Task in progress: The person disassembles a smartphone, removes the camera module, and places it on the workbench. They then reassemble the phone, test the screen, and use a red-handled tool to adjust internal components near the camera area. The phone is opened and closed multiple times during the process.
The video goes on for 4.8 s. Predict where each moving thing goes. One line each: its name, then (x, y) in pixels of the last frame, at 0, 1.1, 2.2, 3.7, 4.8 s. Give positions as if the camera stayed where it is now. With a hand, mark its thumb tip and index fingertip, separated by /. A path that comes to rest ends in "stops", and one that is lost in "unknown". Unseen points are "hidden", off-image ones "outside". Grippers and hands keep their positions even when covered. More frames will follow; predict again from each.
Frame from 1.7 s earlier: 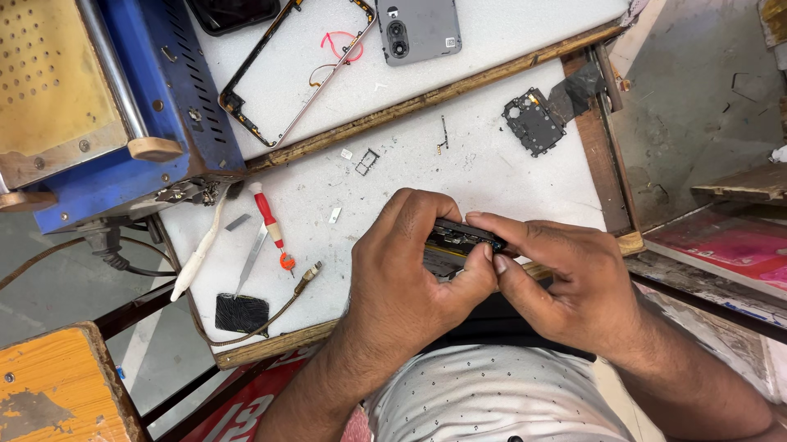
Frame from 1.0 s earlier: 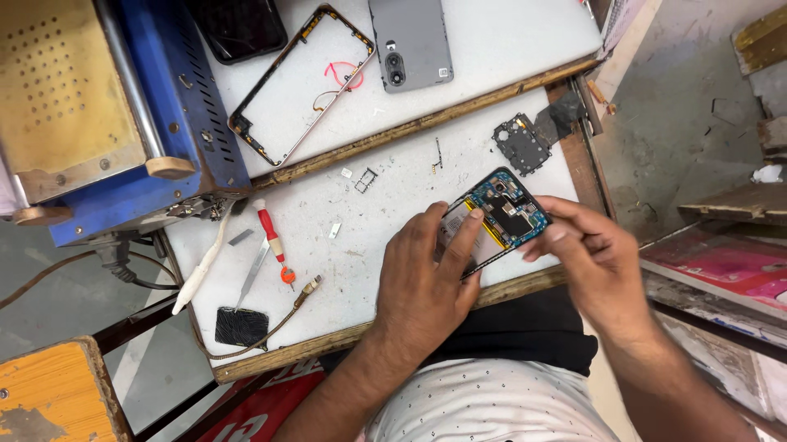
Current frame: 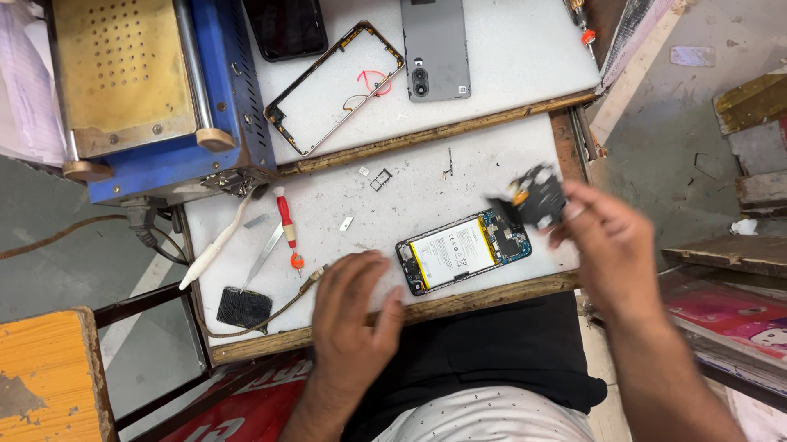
black motherboard cover with flap: (534, 200) (340, 216) (360, 229) stops
pink phone midframe: (334, 88) (334, 88) (334, 88) (403, 102) (462, 212)
left hand: (399, 289)/(384, 261) (354, 246)/(319, 206) (424, 258)/(404, 223) (340, 133)/(337, 123) (463, 257)/(475, 228)
right hand: (568, 208)/(557, 186) (544, 240)/(533, 223) (540, 258)/(518, 241) (552, 249)/(536, 236) (516, 204)/(508, 171)

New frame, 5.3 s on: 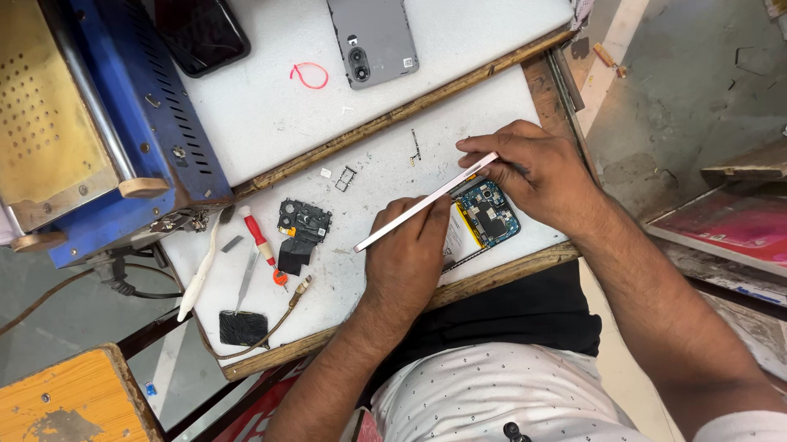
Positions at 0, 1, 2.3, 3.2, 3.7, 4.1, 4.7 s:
pink phone midframe: (427, 204) (413, 221) (422, 229) (419, 236) (416, 232) (416, 233) (424, 235)
left hand: (440, 223)/(441, 197) (444, 237)/(451, 211) (437, 241)/(444, 215) (444, 245)/(451, 222) stops
right hand: (480, 171)/(461, 146) (470, 186)/(448, 168) (473, 195)/(458, 174) (469, 197)/(455, 181) (467, 197)/(454, 177) (468, 199)/(454, 177) (468, 196)/(456, 170)

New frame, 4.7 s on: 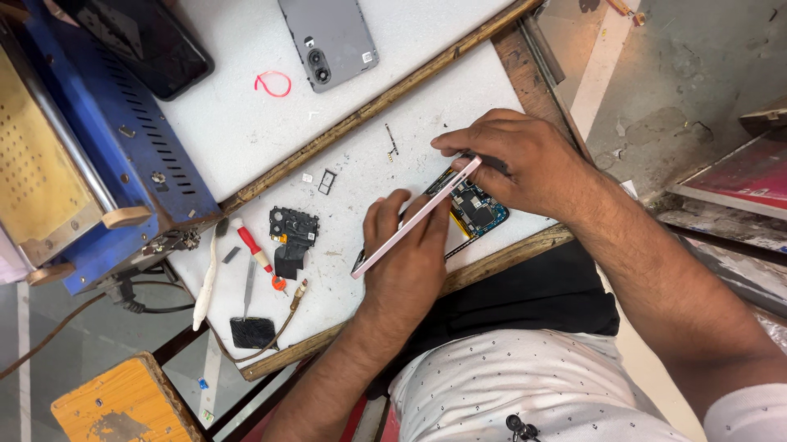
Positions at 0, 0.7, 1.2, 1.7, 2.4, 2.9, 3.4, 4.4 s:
black motherboard cover with flap: (293, 233) (293, 233) (293, 233) (293, 233) hidden hidden hidden (296, 217)
pink phone midframe: (416, 217) (415, 212) (395, 190) (404, 177) (389, 153) (406, 146) (397, 153) (403, 165)
left hand: (438, 226)/(441, 200) (441, 226)/(443, 195) (437, 227)/(444, 189) (444, 208)/(446, 168) (460, 152)/(460, 133) (466, 150)/(470, 120) (464, 160)/(471, 125) (318, 221)/(292, 197)
right hand: (457, 171)/(440, 146) (457, 162)/(436, 128) (456, 154)/(436, 116) (462, 134)/(443, 85) (455, 112)/(435, 52) (466, 107)/(439, 87) (472, 109)/(448, 97) (484, 97)/(461, 82)

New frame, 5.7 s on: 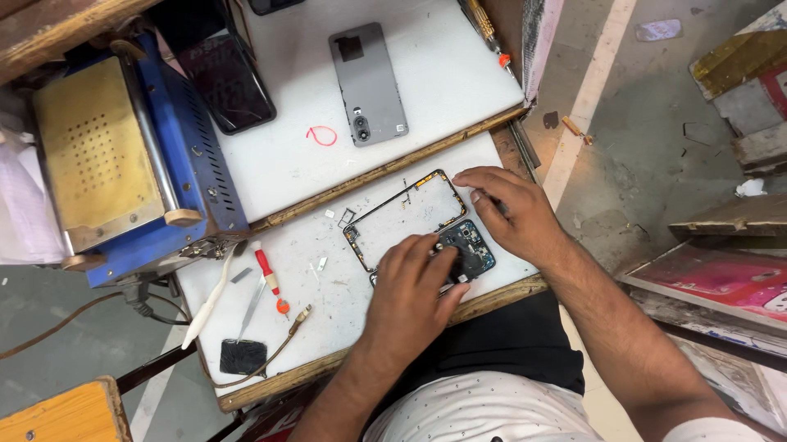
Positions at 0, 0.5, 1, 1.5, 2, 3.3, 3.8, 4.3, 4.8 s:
black motherboard cover with flap: (453, 254) (464, 251) (465, 250) (467, 249) (474, 251) (473, 252) (474, 250) (478, 250) (480, 255)
left hand: (464, 290)/(449, 250) (472, 282)/(461, 247) (476, 287)/(464, 250) (471, 281)/(461, 245) (463, 276)/(455, 245) (472, 298)/(482, 278) (477, 299)/(483, 276) (472, 300)/(474, 272) (472, 302)/(476, 279)
right hand: (476, 194)/(461, 178) (471, 197)/(455, 184) (477, 200)/(459, 187) (483, 267)/(479, 247) (483, 262)/(477, 231) (491, 270)/(478, 235) (491, 268)/(478, 232) (497, 277)/(477, 228) (498, 284)/(483, 234)

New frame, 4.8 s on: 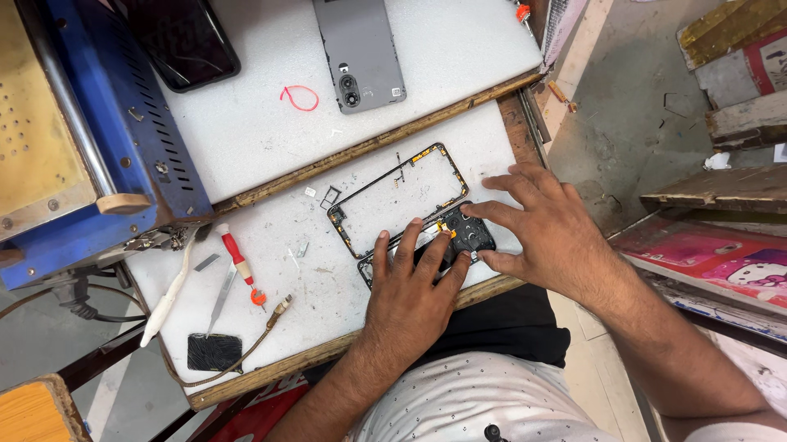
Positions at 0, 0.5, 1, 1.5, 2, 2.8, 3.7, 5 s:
pink phone midframe: (398, 200) (398, 200) (398, 200) (398, 200) (398, 200) (398, 200) (404, 200) (422, 249)
left hand: (459, 282)/(463, 258) (458, 265)/(449, 233) (473, 252)/(474, 201) (470, 250)/(480, 201) (468, 246)/(472, 201) (435, 255)/(442, 229) (389, 236)/(371, 182) (427, 299)/(421, 275)
right hand: (486, 263)/(473, 211) (489, 254)/(481, 208) (484, 255)/(481, 220) (487, 255)/(484, 229) (482, 257)/(482, 242) (484, 260)/(479, 244) (472, 263)/(453, 228) (495, 251)/(487, 221)

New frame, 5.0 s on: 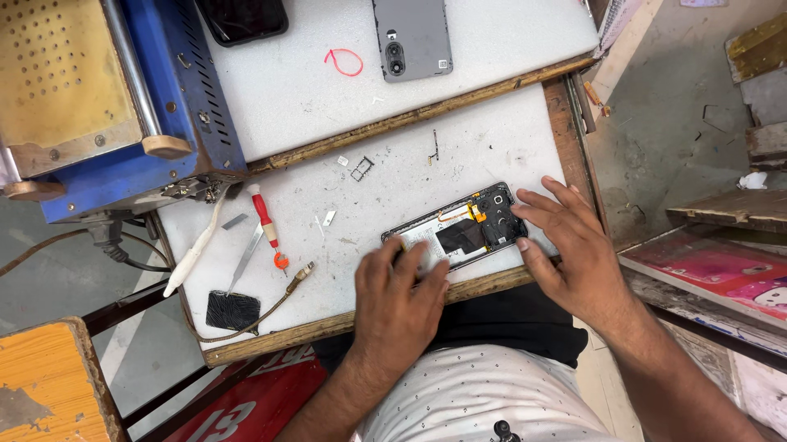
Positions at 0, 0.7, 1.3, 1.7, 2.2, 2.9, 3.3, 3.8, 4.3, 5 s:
opened smartphone body with battery: (454, 232) (454, 232) (454, 232) (457, 242) (460, 272) (476, 330) (473, 340) (474, 332) (468, 264) (456, 324)
black motherboard cover with flap: (492, 219) (492, 219) (492, 219) (497, 221) (488, 231) (489, 295) (483, 313) (484, 306) (517, 254) (468, 359)
pink phone midframe: (451, 230) (452, 235) (455, 233) (454, 240) (458, 270) (473, 326) (469, 335) (469, 327) (465, 261) (458, 321)
left hand: (446, 285)/(442, 260) (440, 288)/(429, 234) (460, 244)/(445, 196) (471, 207)/(457, 209) (462, 214)/(466, 233) (461, 259)/(458, 284) (451, 280)/(447, 309) (458, 269)/(469, 298) (404, 244)/(410, 252) (435, 276)/(433, 284)
right hand: (522, 242)/(517, 211) (520, 241)/(516, 218) (505, 252)/(518, 206) (501, 249)/(528, 187) (524, 220)/(495, 219) (498, 271)/(488, 284) (498, 283)/(481, 306) (504, 274)/(486, 298) (546, 249)/(512, 237) (491, 318)/(467, 329)

